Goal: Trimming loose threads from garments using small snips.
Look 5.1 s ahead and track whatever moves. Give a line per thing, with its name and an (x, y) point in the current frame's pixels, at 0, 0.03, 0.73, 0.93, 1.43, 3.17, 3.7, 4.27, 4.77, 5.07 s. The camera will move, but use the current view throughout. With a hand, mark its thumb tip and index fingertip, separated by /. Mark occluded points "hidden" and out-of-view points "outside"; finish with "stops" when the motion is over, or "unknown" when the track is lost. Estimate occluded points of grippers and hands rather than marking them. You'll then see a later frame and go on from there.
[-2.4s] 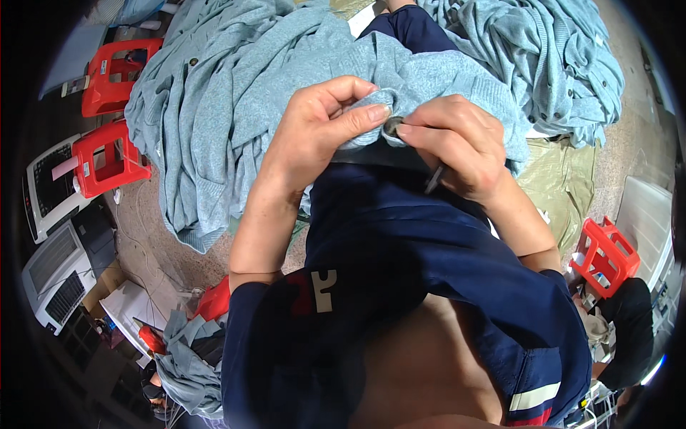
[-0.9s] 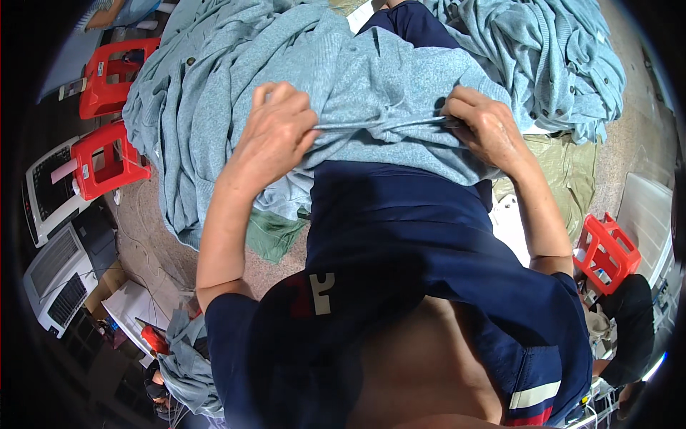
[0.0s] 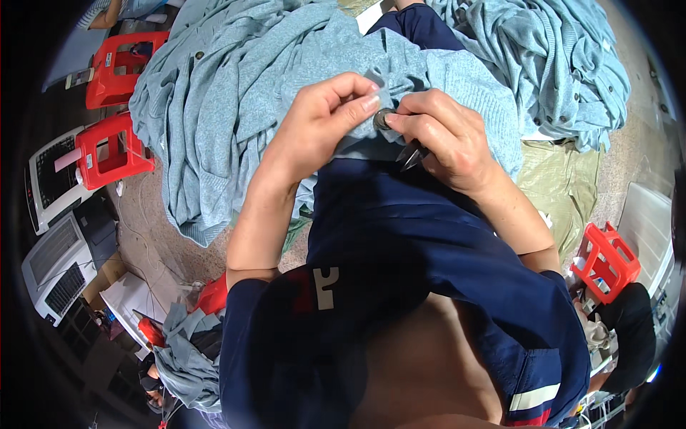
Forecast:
small black thread snips: (412, 154) (410, 155) (420, 145) (428, 138) (431, 126) (397, 138) (397, 131) (403, 121) hidden hidden
light blue buttoned cardigan: (407, 91) (407, 92) (400, 95) (402, 92) (402, 95) (463, 90) (448, 88) (441, 90) (407, 73) outside
left hand: (378, 111)/(378, 100) (379, 116)/(378, 102) (385, 148)/(367, 129) (393, 150)/(367, 138) (374, 122)/(365, 121) (375, 146)/(369, 127) (373, 141)/(362, 128) (373, 128)/(365, 122) (280, 105)/(276, 109) (254, 119)/(250, 122)
right hand: (400, 130)/(404, 125) (400, 131)/(404, 126) (398, 132)/(407, 127) (402, 131)/(407, 128) (417, 123)/(420, 113) (375, 140)/(386, 119) (377, 135)/(388, 122) (383, 127)/(393, 115) (461, 1)/outside unknown

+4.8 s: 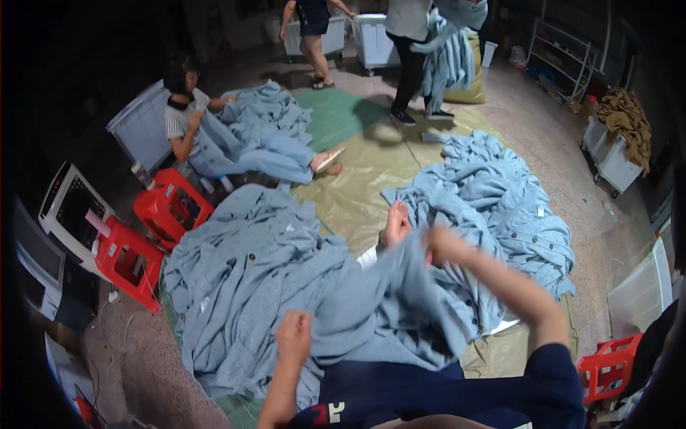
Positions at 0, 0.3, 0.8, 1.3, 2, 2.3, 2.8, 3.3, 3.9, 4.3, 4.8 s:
small black thread snips: hidden hidden hidden (359, 269) (554, 199) (468, 353) (465, 339) (433, 336) (431, 325) (428, 314) (423, 298)
light blue buttoned cardigan: (391, 306) (457, 185) (461, 197) (510, 269) stops
light blue buttoned cardigan: (257, 279) (257, 279) (258, 302) (280, 288) (418, 269) (370, 339) (379, 339) (361, 325) (374, 338) (295, 337) (365, 331)
left hand: (309, 320)/(305, 321) (283, 324)/(279, 325) (267, 272)/(262, 263) (345, 280)/(338, 278) (328, 312)/(329, 295) (323, 390)/(328, 380) (321, 389)/(327, 376) (299, 334)/(296, 310) (419, 309)/(415, 302) (276, 177)/(293, 173) (450, 264)/(441, 251)
right hand: (424, 250)/(420, 246) (529, 136)/(527, 134) (508, 150)/(502, 147) (349, 280)/(343, 260) (515, 199)/(515, 185) (461, 360)/(463, 354) (459, 355)/(449, 347) (422, 345)/(424, 338) (406, 318)/(395, 308) (515, 230)/(513, 233) (404, 311)/(397, 297)

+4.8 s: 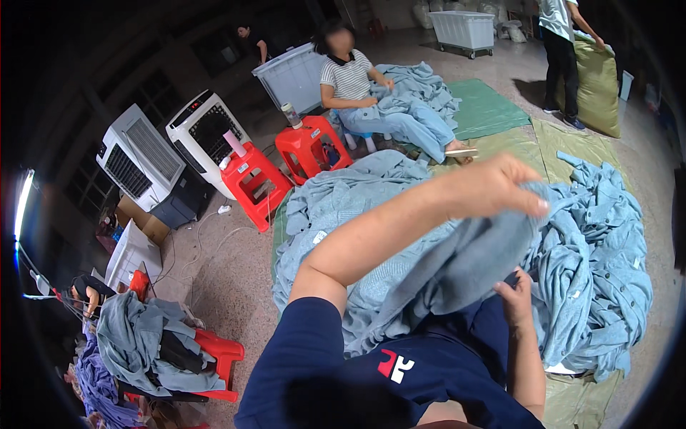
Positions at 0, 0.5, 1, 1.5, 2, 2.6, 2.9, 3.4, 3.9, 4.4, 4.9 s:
small black thread snips: (513, 280) (520, 335) (521, 375) (529, 380) (532, 377) (529, 354) (453, 295) (609, 328) (593, 316) (575, 304) (559, 303)
light blue buttoned cardigan: (461, 268) (520, 250) (468, 305) (466, 302) (470, 303) (466, 299) (471, 282) (521, 304) (502, 298) (491, 301) (484, 307)
left hand: (544, 219)/(540, 215) (514, 162)/(516, 149) (431, 279)/(430, 279) (419, 272)/(415, 275) (412, 271)/(406, 273) (430, 276)/(423, 277) (441, 279)/(436, 278) (489, 308)/(494, 300) (465, 305)/(465, 300) (446, 311)/(443, 311) (399, 285)/(400, 281)
right hand: (493, 285)/(493, 271) (657, 295)/(663, 283) (516, 374)/(522, 365) (529, 377)/(534, 370) (530, 377)/(537, 369) (527, 356)/(530, 344) (457, 304)/(462, 289) (603, 311)/(609, 302) (550, 321)/(550, 314) (554, 307)/(553, 304) (593, 303)/(589, 293)

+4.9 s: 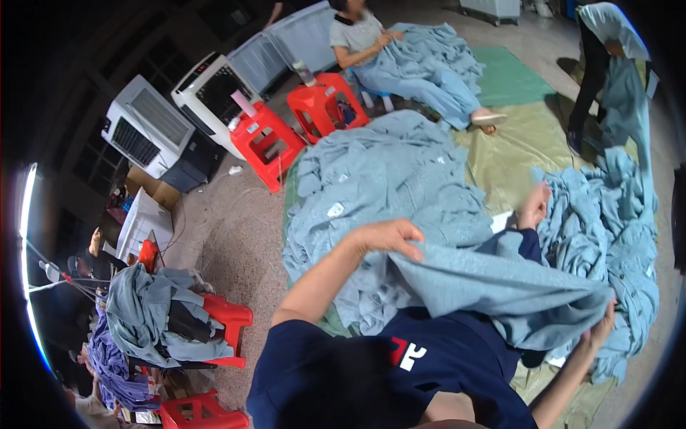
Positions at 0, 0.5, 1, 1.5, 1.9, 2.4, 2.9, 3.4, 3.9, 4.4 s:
small black thread snips: (581, 302) (565, 298) (492, 320) (491, 304) (500, 305) (511, 314) (531, 318) (508, 323) (514, 315) (501, 316)
light blue buttoned cardigan: (504, 290) (488, 260) (496, 268) (495, 266) (495, 264) (486, 269) (501, 264) (490, 272) (506, 261) (484, 259)
left hand: (418, 258)/(420, 252) (456, 211)/(458, 206) (488, 292)/(490, 284) (480, 296)/(482, 280) (477, 299)/(471, 288) (448, 289)/(445, 282) (470, 268)/(472, 264) (452, 253)/(455, 250) (505, 282)/(506, 282) (498, 291)/(500, 283)
right hand: (609, 304)/(607, 293) (556, 292)/(556, 278) (494, 306)/(498, 297) (484, 298)/(493, 291) (487, 297)/(497, 295) (508, 313)/(513, 301) (527, 309)/(528, 297) (499, 326)/(505, 317) (513, 305)/(512, 293) (502, 302)/(504, 293)

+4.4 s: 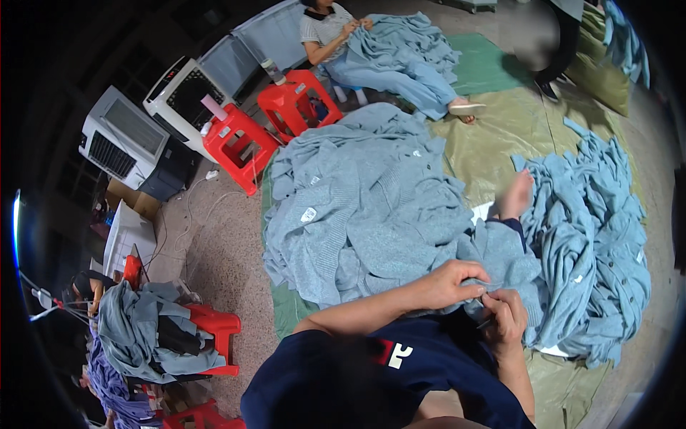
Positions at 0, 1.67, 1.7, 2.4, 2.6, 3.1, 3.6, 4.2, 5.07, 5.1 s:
small black thread snips: (487, 321) (505, 317) (504, 319) (505, 309) (504, 319) (536, 321) (485, 325) (497, 305) (539, 300) (540, 296)
light blue buttoned cardigan: (466, 263) (487, 268) (487, 268) (482, 270) (476, 276) (483, 277) (480, 264) (476, 263) (471, 274) (472, 273)
left hand: (483, 294)/(485, 285) (483, 304)/(482, 290) (483, 305)/(483, 290) (466, 288)/(471, 285) (442, 283)/(435, 279) (437, 281)/(440, 269) (474, 300)/(480, 284) (470, 300)/(463, 288) (444, 268)/(444, 264) (450, 269)/(452, 262)
right hand: (487, 306)/(489, 297) (494, 301)/(501, 303) (493, 301)/(500, 304) (493, 311)/(504, 303) (497, 321)/(498, 308) (522, 311)/(526, 300) (484, 304)/(490, 296) (481, 301)/(489, 293) (532, 298)/(533, 285) (538, 293)/(538, 279)

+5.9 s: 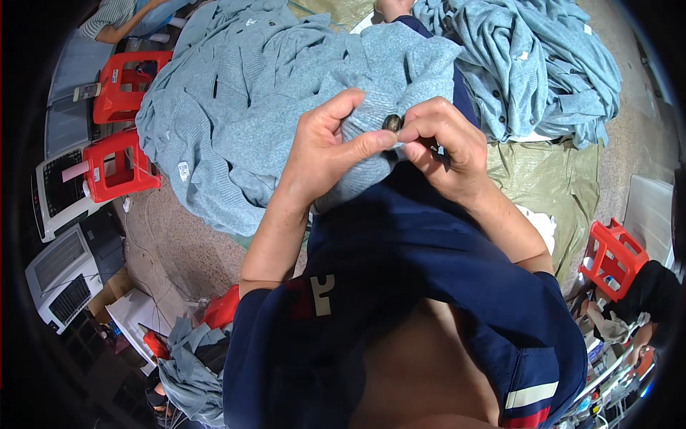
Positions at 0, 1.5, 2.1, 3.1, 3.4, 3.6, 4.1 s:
small black thread snips: (437, 152) (418, 124) (426, 135) (430, 154) (431, 149) (434, 143) (448, 139)
light blue buttoned cardigan: (359, 97) (341, 102) (354, 96) stops
left hand: (386, 129)/(375, 118) (379, 146)/(383, 135) (383, 146)/(380, 118) (393, 163)/(370, 147) (393, 164)/(364, 155) (396, 154)/(370, 157) (390, 160)/(366, 163)
right hand: (402, 142)/(408, 134) (401, 134)/(411, 127) (401, 134)/(411, 128) (397, 151)/(418, 147) (399, 153)/(419, 147) (401, 144)/(418, 138) (402, 152)/(401, 133)

